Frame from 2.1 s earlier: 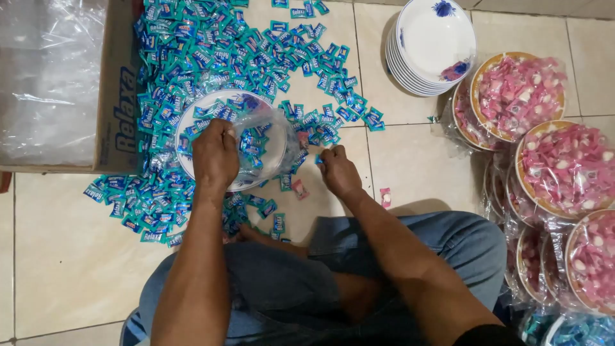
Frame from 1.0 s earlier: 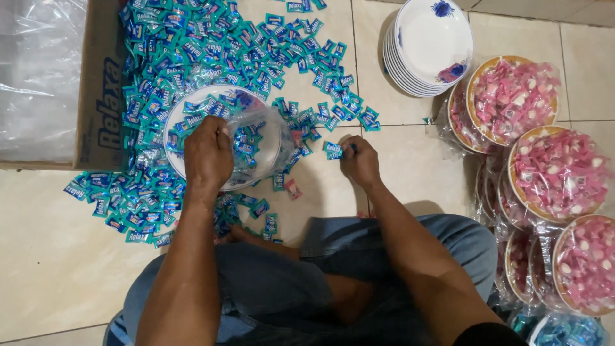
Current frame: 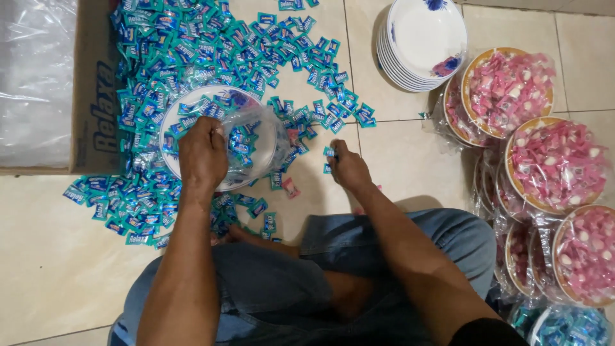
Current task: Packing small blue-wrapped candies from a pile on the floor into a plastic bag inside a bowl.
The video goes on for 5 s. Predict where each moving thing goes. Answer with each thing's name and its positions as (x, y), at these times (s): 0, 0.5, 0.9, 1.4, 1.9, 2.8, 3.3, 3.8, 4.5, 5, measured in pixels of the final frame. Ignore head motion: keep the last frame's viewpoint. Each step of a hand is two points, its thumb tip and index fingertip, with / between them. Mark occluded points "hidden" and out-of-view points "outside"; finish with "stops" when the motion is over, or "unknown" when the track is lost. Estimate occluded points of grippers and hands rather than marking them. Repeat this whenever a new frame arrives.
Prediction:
bunch of blue-wrapped candies: (331, 156) (271, 130) hidden hidden hidden hidden hidden hidden hidden hidden
bunch of blue-wrapped candies: hidden hidden hidden (341, 140) (331, 139) (337, 124) (321, 126) (335, 151) (248, 140) hidden
right hand: (330, 157)/(334, 148) (264, 127)/(267, 122) (234, 133)/(227, 124) (341, 146)/(344, 143) (332, 143)/(336, 135) (341, 130)/(342, 124) (324, 127)/(317, 109) (334, 146)/(331, 145) (240, 152)/(250, 122) (306, 125)/(298, 117)

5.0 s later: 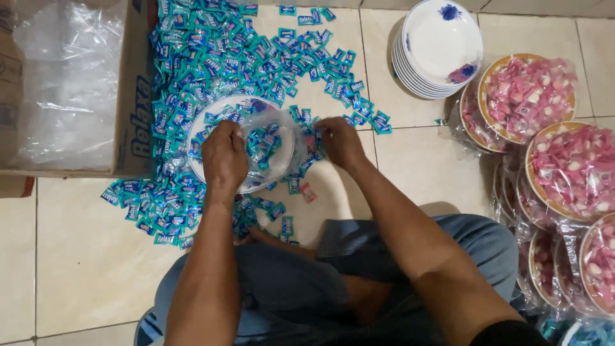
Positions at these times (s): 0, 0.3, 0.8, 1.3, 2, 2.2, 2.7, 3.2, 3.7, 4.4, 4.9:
clear plastic bag with candies: (266, 144) (266, 145) (267, 145) (266, 147) (254, 142) (253, 141) (252, 142) (254, 144) (258, 143) (258, 138) (257, 143)
bunch of blue-wrapped candies: (319, 136) (331, 158) (360, 162) (364, 158) (340, 162) (338, 163) (333, 167) (314, 171) (345, 172) (245, 143) hidden
left hand: (235, 133)/(241, 132) (235, 134)/(241, 134) (234, 134)/(241, 134) (231, 134)/(237, 134) (211, 130)/(217, 130) (210, 130)/(216, 129) (213, 130)/(219, 130) (214, 133)/(220, 132) (221, 131)/(227, 132) (224, 131)/(228, 130) (218, 132)/(224, 132)
right hand: (323, 130)/(316, 123) (333, 171)/(330, 164) (359, 162)/(358, 150) (366, 156)/(366, 153) (341, 170)/(343, 166) (330, 167)/(322, 153) (336, 171)/(337, 164) (322, 177)/(319, 170) (350, 166)/(347, 168) (244, 151)/(239, 132) (323, 150)/(310, 143)

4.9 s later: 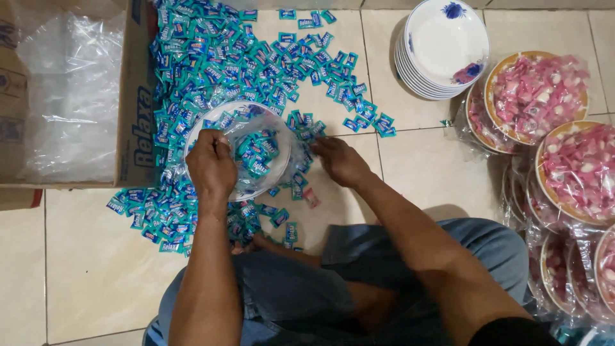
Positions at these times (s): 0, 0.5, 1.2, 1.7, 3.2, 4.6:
clear plastic bag with candies: (257, 151) (255, 152) (256, 153) (256, 153) (258, 153) (244, 144)
bunch of blue-wrapped candies: hidden hidden hidden (322, 134) (341, 167) hidden
left hand: (217, 141)/(223, 141) (215, 142)/(221, 140) (218, 143)/(222, 141) (218, 143)/(225, 142) (221, 142)/(226, 141) (210, 132)/(213, 132)
right hand: (324, 155)/(312, 148) (325, 140)/(314, 128) (335, 154)/(335, 144) (325, 137)/(327, 131) (346, 156)/(343, 159) (268, 111)/(258, 116)

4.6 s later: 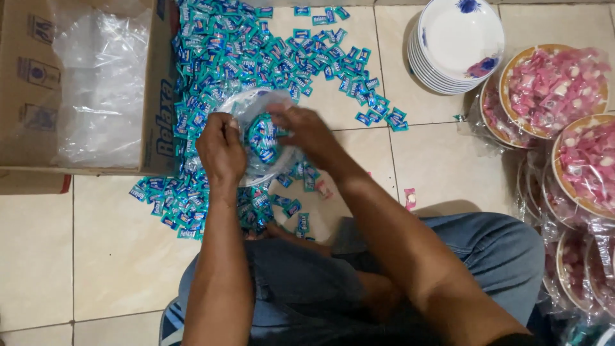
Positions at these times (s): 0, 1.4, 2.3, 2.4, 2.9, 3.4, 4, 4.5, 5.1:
clear plastic bag with candies: (261, 135) (249, 131) (255, 130) (256, 130) (257, 138) (257, 134) (264, 139) stops
bunch of blue-wrapped candies: hidden (327, 154) (344, 159) (347, 159) (335, 152) (260, 130) hidden hidden hidden
bunch of blue-wrapped candies: hidden hidden hidden hidden hidden hidden (396, 118) (392, 144) (374, 129)
left hand: (230, 122)/(233, 122) (216, 127)/(221, 127) (220, 129)/(223, 129) (219, 127)/(224, 127) (224, 135)/(228, 134) (228, 133)/(232, 132) (233, 135)/(235, 134) stops
right hand: (285, 101)/(274, 108) (339, 159)/(333, 148) (344, 162)/(348, 154) (350, 163)/(351, 155) (339, 157)/(340, 149) (257, 130)/(260, 119) (396, 120)/(398, 106) (393, 150)/(393, 143) (362, 152)/(360, 148)

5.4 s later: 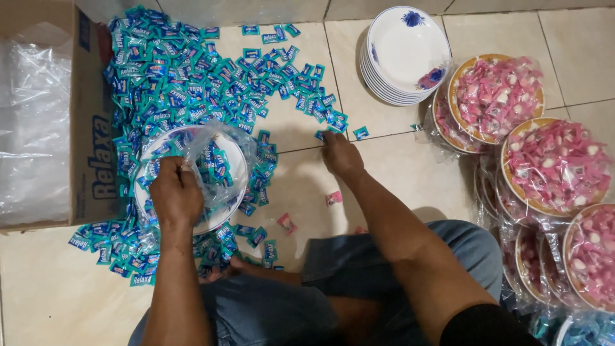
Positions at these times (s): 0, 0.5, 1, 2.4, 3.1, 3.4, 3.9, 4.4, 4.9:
bunch of blue-wrapped candies: (322, 136) (360, 131) (347, 152) hidden hidden hidden hidden hidden hidden
bunch of blue-wrapped candies: hidden hidden hidden hidden hidden (349, 129) (336, 158) (332, 143) (330, 139)
right hand: (329, 146)/(325, 135) (362, 138)/(367, 130) (349, 157)/(346, 145) (190, 175)/(187, 172) (318, 149)/(310, 143) (355, 132)/(343, 120) (335, 166)/(338, 161) (330, 148)/(336, 143) (331, 146)/(335, 141)

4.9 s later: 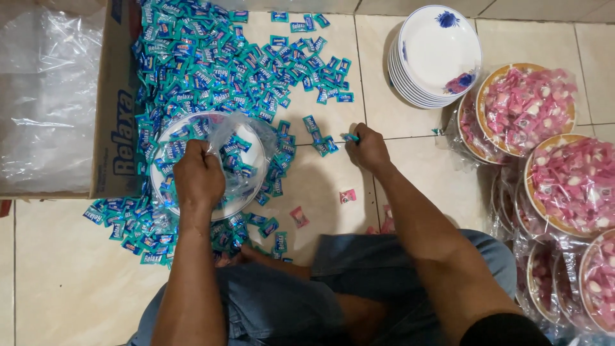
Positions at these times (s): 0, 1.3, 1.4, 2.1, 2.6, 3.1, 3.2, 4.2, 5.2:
bunch of blue-wrapped candies: hidden hidden (284, 130) (333, 153) hidden hidden hidden (346, 149) hidden
right hand: (351, 144)/(355, 140) (260, 131)/(249, 124) (290, 118)/(283, 116) (334, 165)/(328, 157) (328, 156)/(330, 150) (315, 140)/(311, 131) (318, 131)/(315, 121) (351, 140)/(337, 134) (331, 141)/(331, 146)

